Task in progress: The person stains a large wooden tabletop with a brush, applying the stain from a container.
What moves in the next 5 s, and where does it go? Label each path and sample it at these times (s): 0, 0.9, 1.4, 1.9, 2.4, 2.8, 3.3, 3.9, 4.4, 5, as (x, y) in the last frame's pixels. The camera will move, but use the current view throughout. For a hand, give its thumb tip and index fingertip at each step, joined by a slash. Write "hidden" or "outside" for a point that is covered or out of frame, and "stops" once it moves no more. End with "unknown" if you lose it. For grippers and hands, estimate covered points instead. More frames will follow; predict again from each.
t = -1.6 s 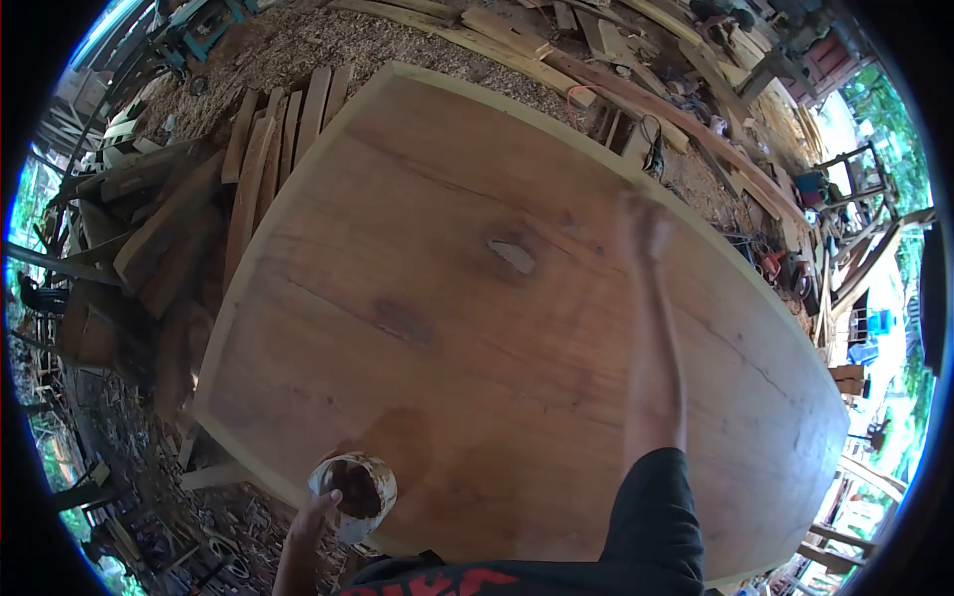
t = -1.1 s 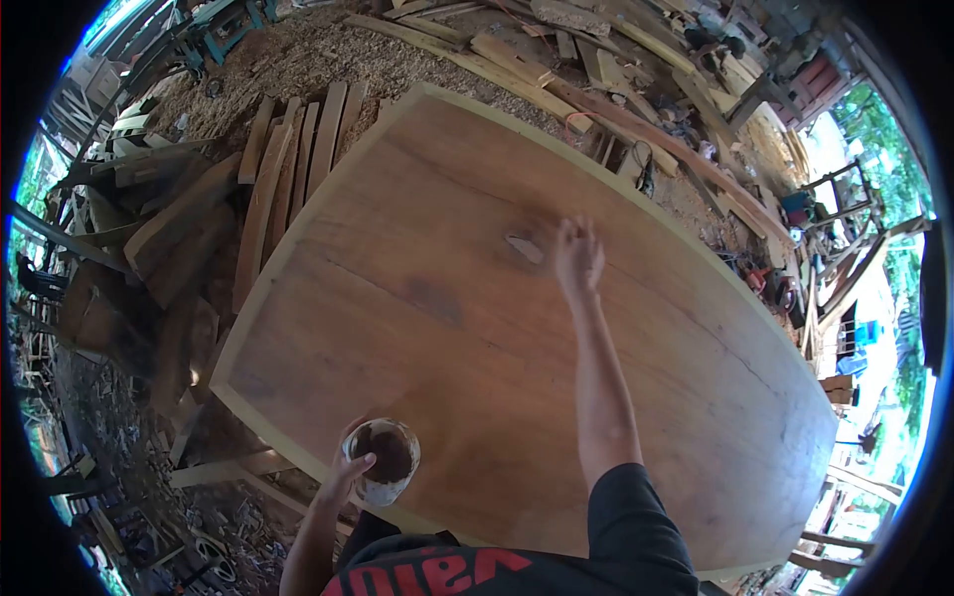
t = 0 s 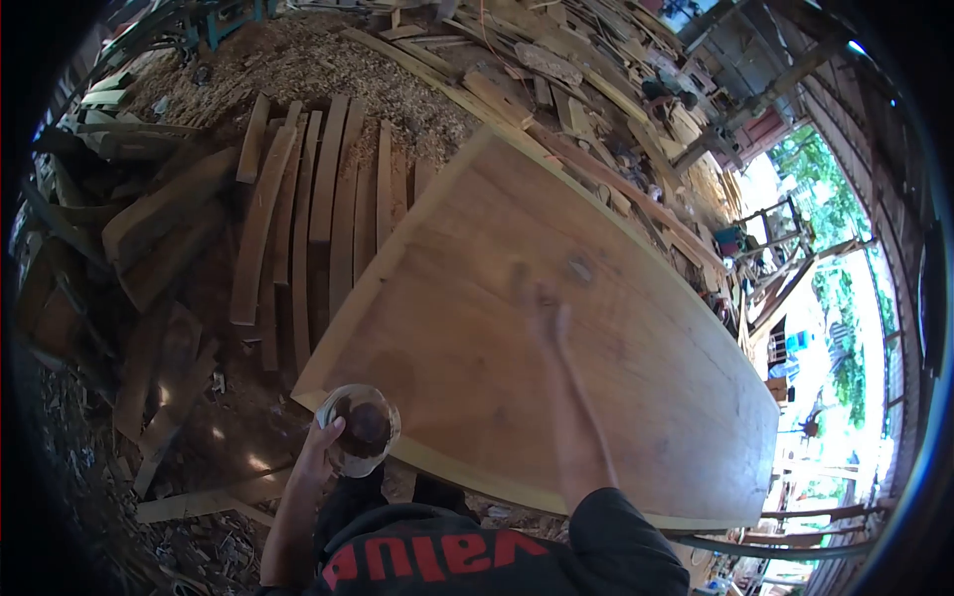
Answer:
white plastic stain container: (358, 428) (354, 424) (385, 432) (399, 421) (384, 420) (377, 413) (367, 405) (332, 421) (268, 422) (235, 398)
small paintbrush: (525, 283) (532, 291) (618, 275) (390, 264) (534, 227) (528, 189) (486, 162) (442, 218) (452, 269) (438, 317)
left hand: (342, 421)/(347, 393) (338, 417)/(343, 393) (368, 425)/(369, 400) (382, 417)/(378, 388) (368, 414)/(364, 389) unknown
right hand: (532, 288)/(531, 292) (528, 283)/(527, 291) (608, 262)/(612, 260) (428, 247)/(434, 261) (526, 226)/(534, 230) (523, 191)/(525, 199) (480, 162)/(479, 170) (442, 235)/(443, 233) (455, 284)/(458, 285) (426, 332)/(429, 332)

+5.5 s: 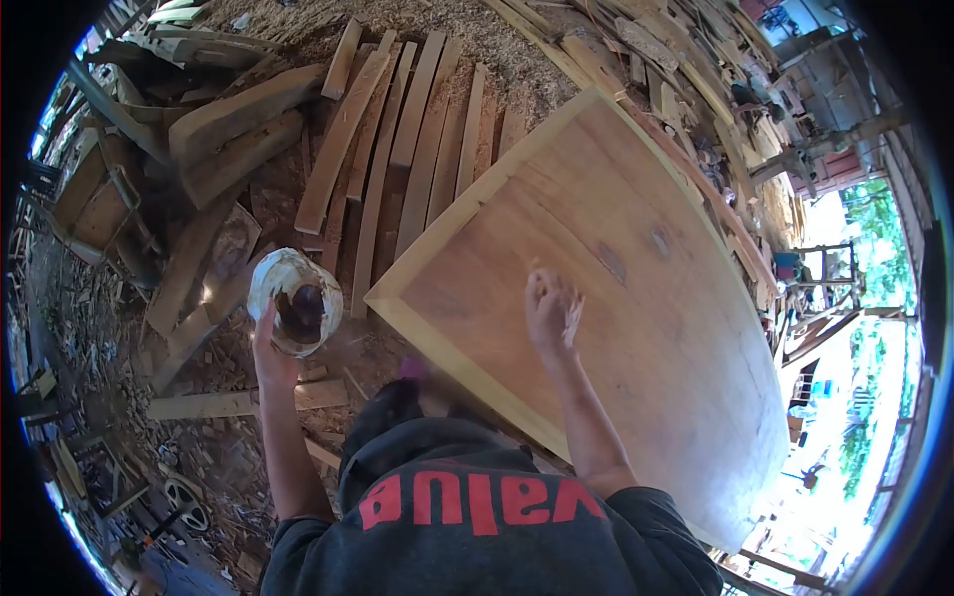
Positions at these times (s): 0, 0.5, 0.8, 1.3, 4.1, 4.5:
white plastic stain container: (295, 302) (319, 295) (342, 286) (447, 279) (411, 289) (430, 288)
small paintbrush: (538, 270) (530, 302) (406, 325) (605, 466) (651, 297) (611, 212)
left hand: (268, 305)/(280, 287) (291, 296)/(304, 278) (315, 284)/(328, 268) (422, 266)/(431, 255) (389, 277)/(394, 262) (407, 276)/(411, 261)
right hand: (522, 283)/(525, 287) (510, 321)/(508, 317) (440, 351)/(437, 344) (597, 478)/(600, 466) (663, 305)/(658, 307) (602, 206)/(595, 208)

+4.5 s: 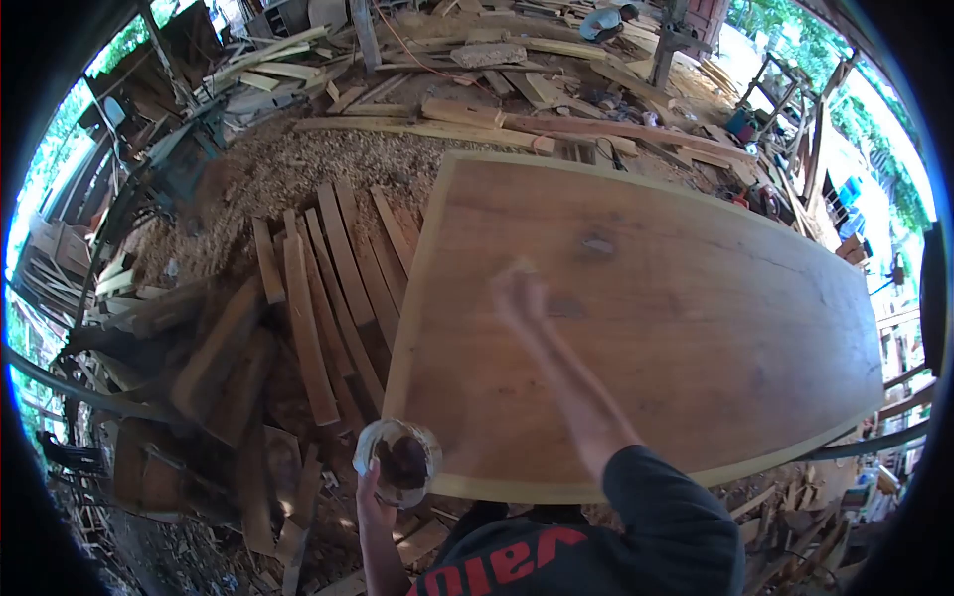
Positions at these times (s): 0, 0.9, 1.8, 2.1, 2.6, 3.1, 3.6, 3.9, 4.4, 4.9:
white plastic stain container: (398, 462) (440, 440) (495, 431) (476, 444) (490, 449) (479, 460) (466, 466) (513, 461) (596, 451) (554, 434)
small paintbrush: (520, 274) (571, 278) (575, 329) (742, 426) (600, 428) (656, 454) (744, 503) (589, 446) (793, 459) (660, 395)
left hand: (371, 467)/(374, 448) (413, 441)/(417, 423) (473, 425)/(478, 411) (451, 440)/(455, 421) (464, 446)/(471, 425) (455, 459)/(464, 437) (442, 465)/(448, 444) (489, 465)/(492, 442) (583, 449)/(575, 433) (539, 433)/(535, 416)
right hand: (507, 277)/(505, 281) (560, 285)/(561, 288) (605, 340)/(599, 337) (756, 426)/(754, 429) (618, 439)/(617, 436) (640, 477)/(641, 480) (742, 494)/(739, 493) (600, 452)/(599, 449) (795, 459)/(792, 462) (686, 404)/(675, 403)

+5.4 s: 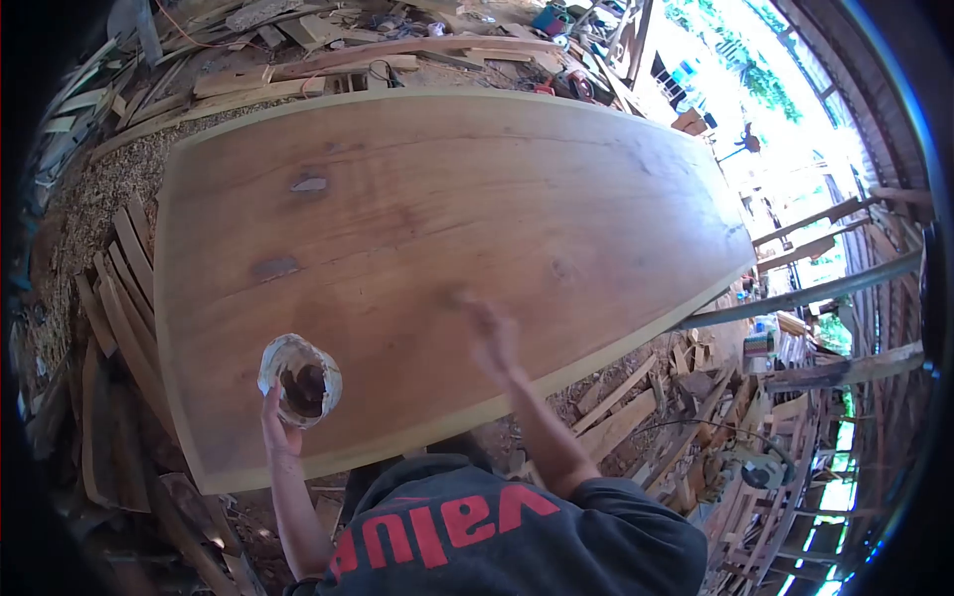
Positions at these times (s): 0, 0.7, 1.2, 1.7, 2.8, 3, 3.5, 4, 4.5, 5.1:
white plastic stain container: (300, 380) (354, 346) (361, 348) (360, 349) (361, 347) (359, 348) (361, 345) (367, 344) (402, 341) (469, 361)
small paintbrush: (462, 299) (621, 340) (580, 288) (405, 248) (411, 175) (540, 216) (552, 225) (542, 194) (608, 361) (578, 385)
left hand: (272, 385)/(281, 371) (327, 345)/(332, 335) (339, 343)/(343, 335) (338, 345)/(346, 334) (345, 346)/(338, 334) (341, 347)/(339, 339) (346, 344)/(342, 336) (355, 343)/(349, 329) (393, 340)/(379, 323) (456, 360)/(462, 345)
right hand: (476, 307)/(470, 300) (635, 344)/(631, 344) (604, 302)/(602, 297) (427, 262)/(426, 260) (427, 172)/(425, 174) (561, 221)/(559, 222) (563, 236)/(559, 227) (555, 200)/(552, 201) (619, 375)/(608, 371) (589, 396)/(586, 389)

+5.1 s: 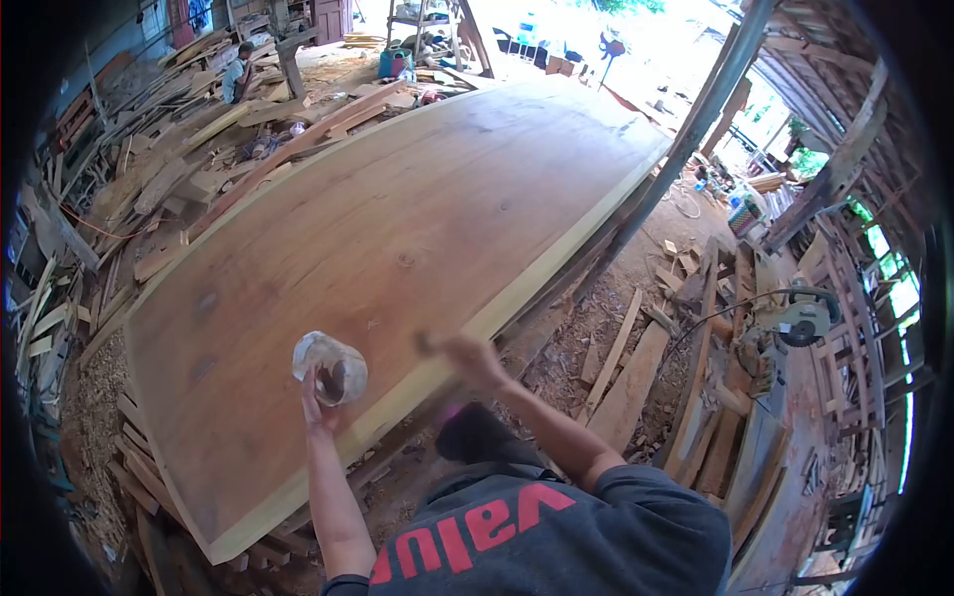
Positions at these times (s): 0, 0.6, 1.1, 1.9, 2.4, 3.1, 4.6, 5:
white plastic stain container: (331, 370) (370, 293) (376, 283) (378, 282) (378, 284) (375, 277) (375, 285) (391, 268)
small paintbrush: (429, 344) (425, 241) (405, 179) (514, 196) (356, 188) (371, 191) (567, 198) (459, 173)
left hand: (309, 371)/(324, 359) (340, 290)/(354, 287) (352, 278)/(363, 280) (357, 280)/(369, 279) (360, 281)/(369, 284) (356, 274)/(369, 274) (352, 281)/(360, 281) (373, 260)/(376, 267)
right hand: (450, 350)/(441, 345) (444, 241)/(440, 238) (412, 185)/(414, 182) (524, 199)/(521, 197) (371, 183)/(369, 185) (387, 187)/(387, 189) (578, 194)/(579, 195) (478, 178)/(474, 174)

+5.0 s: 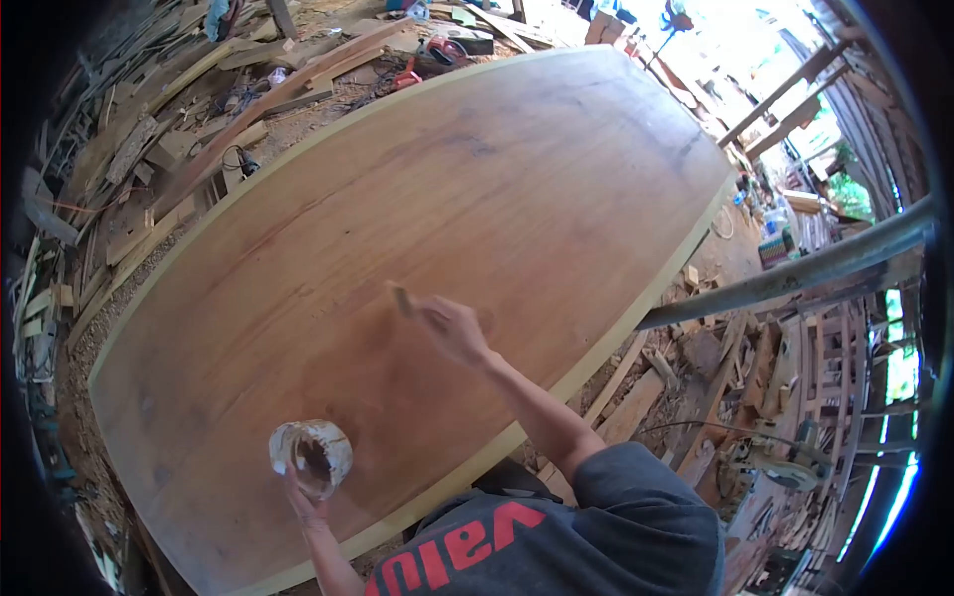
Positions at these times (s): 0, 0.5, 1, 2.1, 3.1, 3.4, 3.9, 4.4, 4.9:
white plastic stain container: (310, 457) (343, 440) (340, 441) (356, 434) (709, 382) (730, 341) (730, 295) (722, 216) (720, 186)
small paintbrush: (405, 302) (656, 272) (510, 385) (632, 435) (687, 435) (723, 354) (736, 254) (750, 194) (735, 170)
left hand: (284, 466)/(295, 444) (317, 445)/(330, 423) (312, 448)/(328, 425) (335, 441)/(346, 416) (714, 367)/(708, 366) (735, 330)/(726, 324) (735, 288)/(721, 277) (725, 212)/(713, 208) (725, 178)/(710, 179)
right hand: (438, 313)/(432, 304) (653, 274)/(649, 273) (539, 390)/(533, 382) (634, 442)/(635, 439) (693, 437)/(688, 437) (726, 361)/(724, 358) (740, 264)/(737, 262) (749, 197)/(747, 197) (742, 174)/(739, 174)

